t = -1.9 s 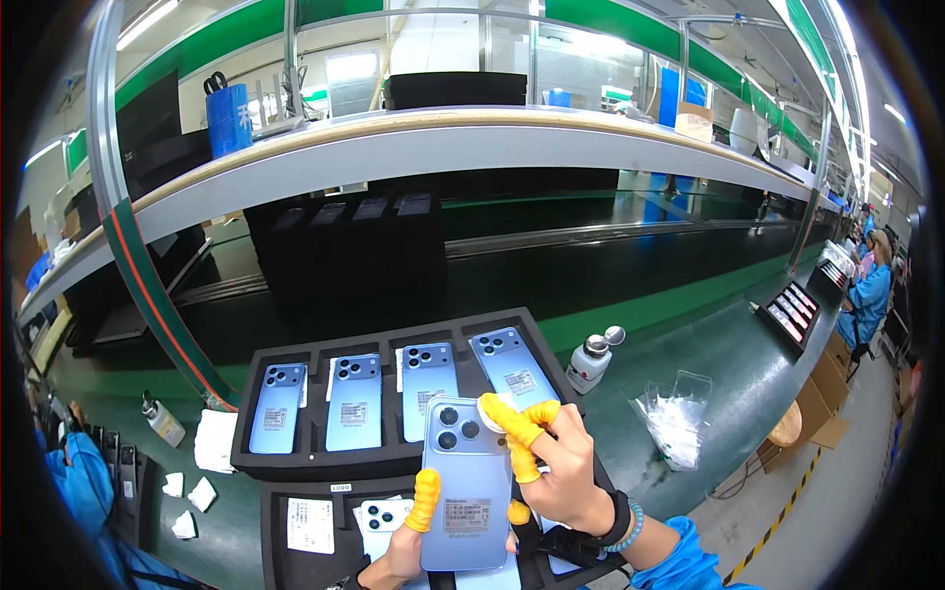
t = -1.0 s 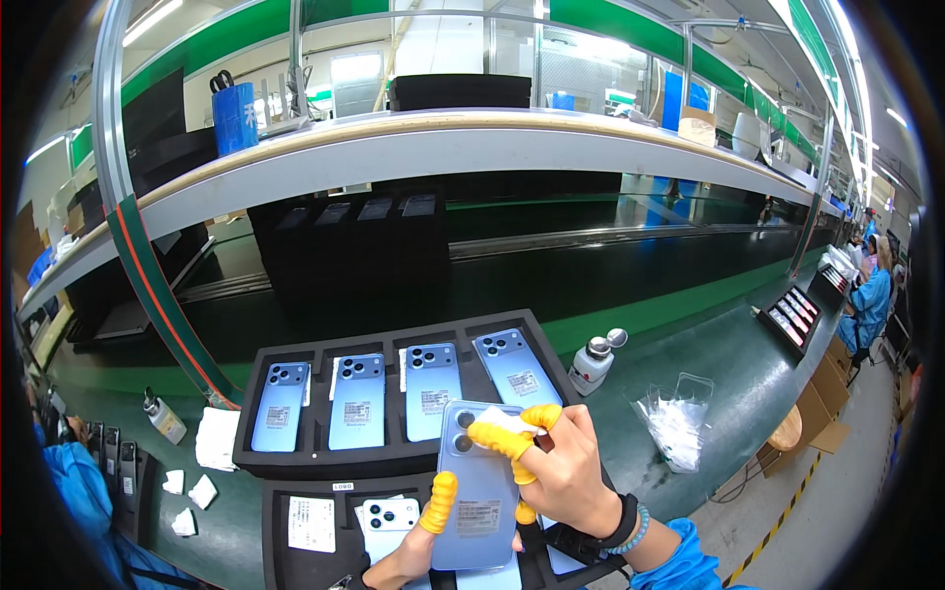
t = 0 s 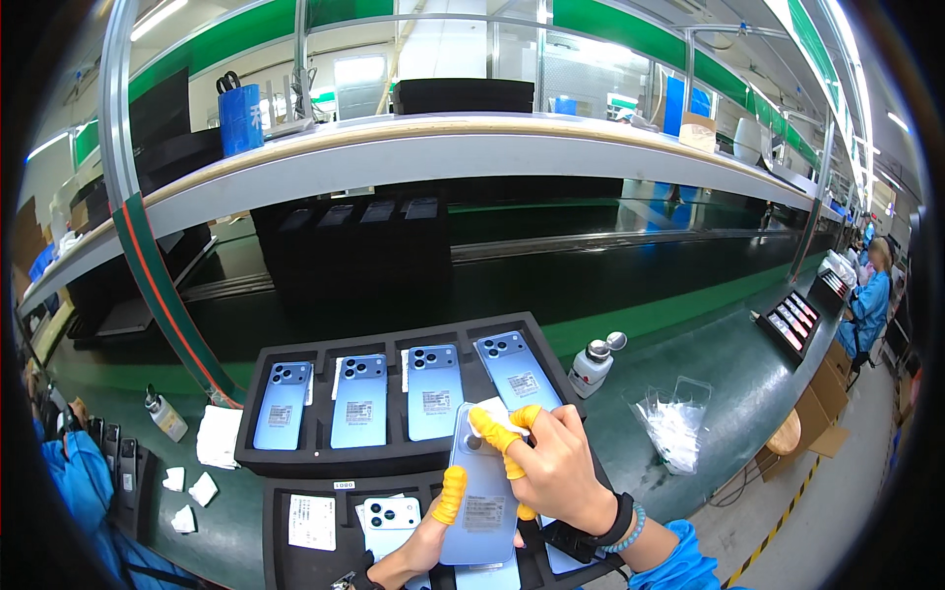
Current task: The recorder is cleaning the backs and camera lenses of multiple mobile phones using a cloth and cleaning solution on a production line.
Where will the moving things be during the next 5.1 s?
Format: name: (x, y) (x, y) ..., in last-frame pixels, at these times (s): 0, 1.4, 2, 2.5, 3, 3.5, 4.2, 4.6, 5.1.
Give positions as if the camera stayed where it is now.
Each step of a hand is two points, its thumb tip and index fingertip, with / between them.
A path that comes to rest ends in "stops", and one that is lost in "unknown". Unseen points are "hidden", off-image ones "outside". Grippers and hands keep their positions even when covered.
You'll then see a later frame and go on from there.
light blue smartphone: (481, 487) (458, 478) (466, 482) (453, 479) (456, 479) (459, 480) (464, 482) (462, 484) (474, 488)
small white cleaning cloth: (499, 416) (523, 408) (517, 408) (531, 403) (520, 408) (518, 418) (503, 436) (515, 421) (487, 437)
left hand: (447, 478)/(510, 487) (392, 468)/(484, 460) (403, 474)/(490, 466) (361, 468)/(465, 454) unknown
right hand: (512, 450)/(484, 426) (534, 437)/(519, 410) (522, 446)/(495, 423) (545, 433)/(515, 406) (526, 443)/(503, 423) (527, 445)/(505, 425) (511, 468)/(486, 444) (520, 450)/(509, 426) (504, 463)/(476, 452)

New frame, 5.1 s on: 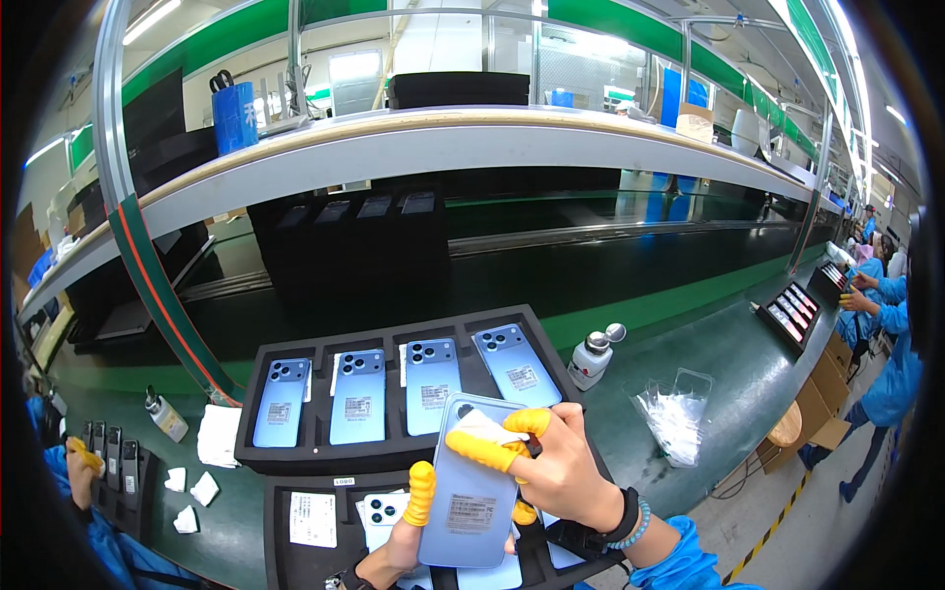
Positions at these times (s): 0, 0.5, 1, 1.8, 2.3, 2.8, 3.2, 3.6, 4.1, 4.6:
light blue smartphone: (474, 482) (459, 474) (456, 474) (457, 476) (452, 476) (453, 476) (449, 472) (454, 463) (447, 456) (439, 453)
small white cleaning cloth: (486, 431) (537, 397) (538, 394) (540, 393) (522, 402) (539, 395) (518, 415) (481, 437) (435, 524) (439, 511)
left hand: (412, 474)/(489, 469) (395, 463)/(479, 451) (392, 467)/(479, 453) (391, 469)/(482, 457) (379, 470)/(476, 460) (382, 470)/(476, 457) (362, 461)/(467, 451) (395, 452)/(469, 445) (398, 449)/(451, 438) (388, 441)/(450, 430)
right hand: (503, 457)/(475, 446) (544, 428)/(517, 403) (551, 426)/(527, 398) (553, 425)/(527, 398) (536, 432)/(512, 409) (553, 428)/(525, 400) (535, 438)/(513, 418) (501, 468)/(470, 445) (458, 549)/(449, 537) (458, 544)/(438, 529)

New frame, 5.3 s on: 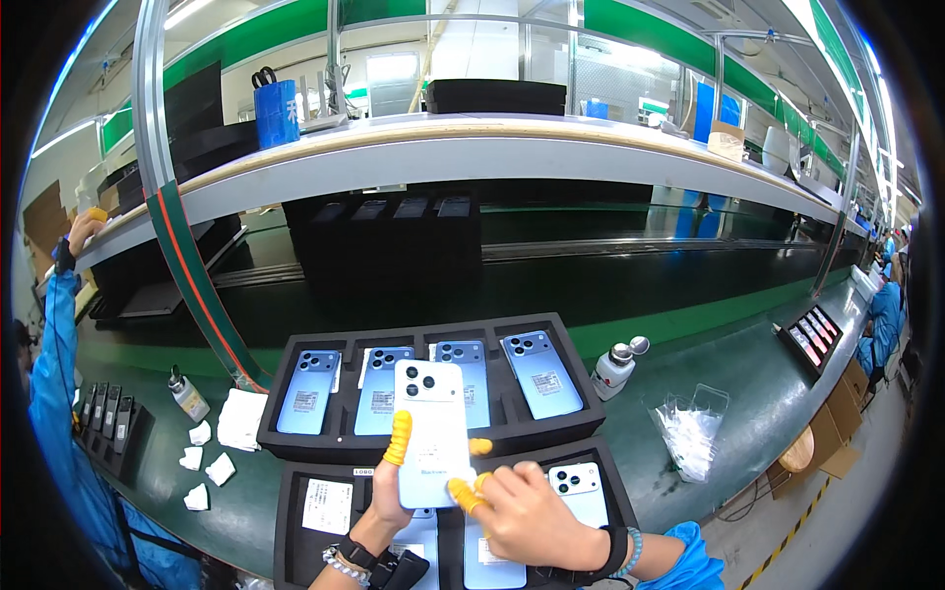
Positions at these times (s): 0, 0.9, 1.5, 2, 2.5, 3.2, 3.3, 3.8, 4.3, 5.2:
light blue smartphone: (433, 434) (302, 480) (330, 525) (326, 529) (326, 529) (324, 552) (311, 561) (287, 389) (313, 364) (305, 380)
small white cleaning cloth: (462, 487) (419, 532) (432, 496) (616, 348) stops
black foam tray with phones: (450, 525) (450, 525) (450, 525) (450, 525) (450, 525) (453, 552) (450, 561) (414, 381) (421, 360) (415, 371)
left hand: (403, 428)/(449, 413) (288, 481)/(305, 449) (320, 519)/(293, 491) (300, 523)/(272, 500) (295, 530)/(270, 511) (291, 552)/(270, 547) (280, 558)/(258, 553) (261, 386)/(242, 386) (288, 370)/(265, 367) (282, 383)/(263, 379)
right hand: (487, 515)/(465, 490) (451, 552)/(453, 545) (461, 516)/(456, 509) (617, 361)/(617, 348) (630, 441)/(647, 401) (621, 515)/(638, 475) (634, 518)/(651, 474) (585, 349)/(597, 322) (564, 341)/(581, 322) (563, 352)/(579, 332)

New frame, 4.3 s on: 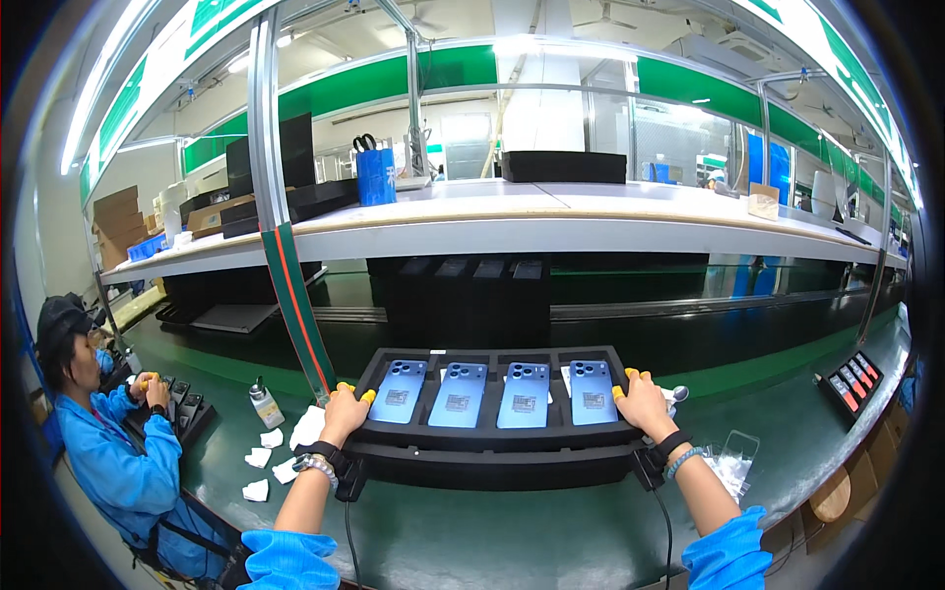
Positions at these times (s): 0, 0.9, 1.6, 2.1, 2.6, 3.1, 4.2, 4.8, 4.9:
left hand: (370, 396)/(348, 391) (364, 405)/(345, 401) (356, 402)/(337, 388) (443, 449)/(499, 417) (489, 490)/(502, 453) (486, 510)/(499, 433) (424, 511)/(455, 435) (493, 481)/(490, 451) (493, 481)/(491, 451)
right hand: (616, 389)/(632, 373) (615, 398)/(630, 382) (610, 391)/(629, 365) (505, 471)/(525, 457) (500, 482)/(502, 475) (500, 507)/(510, 502) (498, 505)/(501, 495) (562, 446)/(483, 463) (563, 447)/(482, 465)

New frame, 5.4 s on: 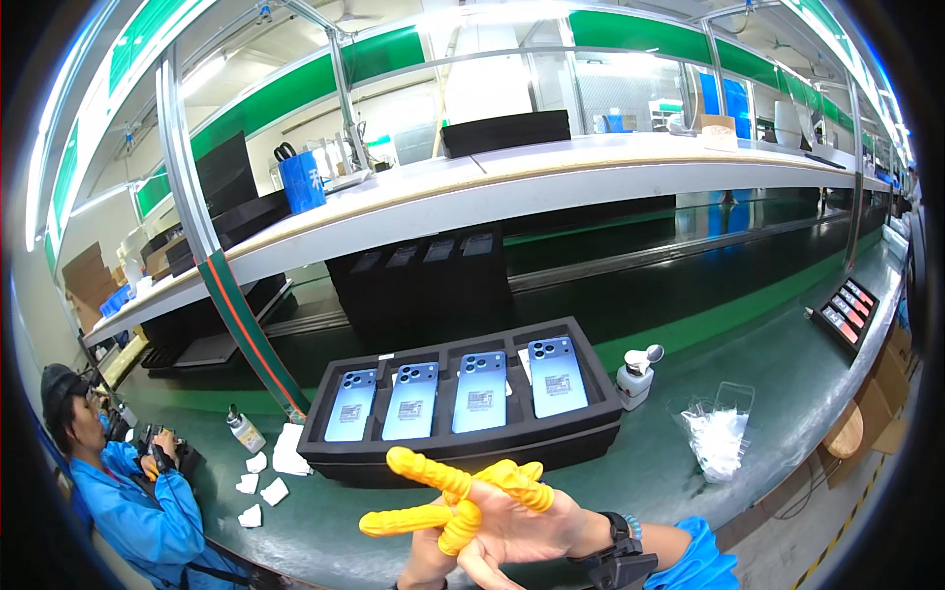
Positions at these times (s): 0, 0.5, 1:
left hand: (470, 518)/(470, 486) (437, 476)/(479, 455) (441, 455)/(506, 439)
right hand: (511, 463)/(419, 485) (489, 457)/(421, 476) (408, 435)/(405, 473)

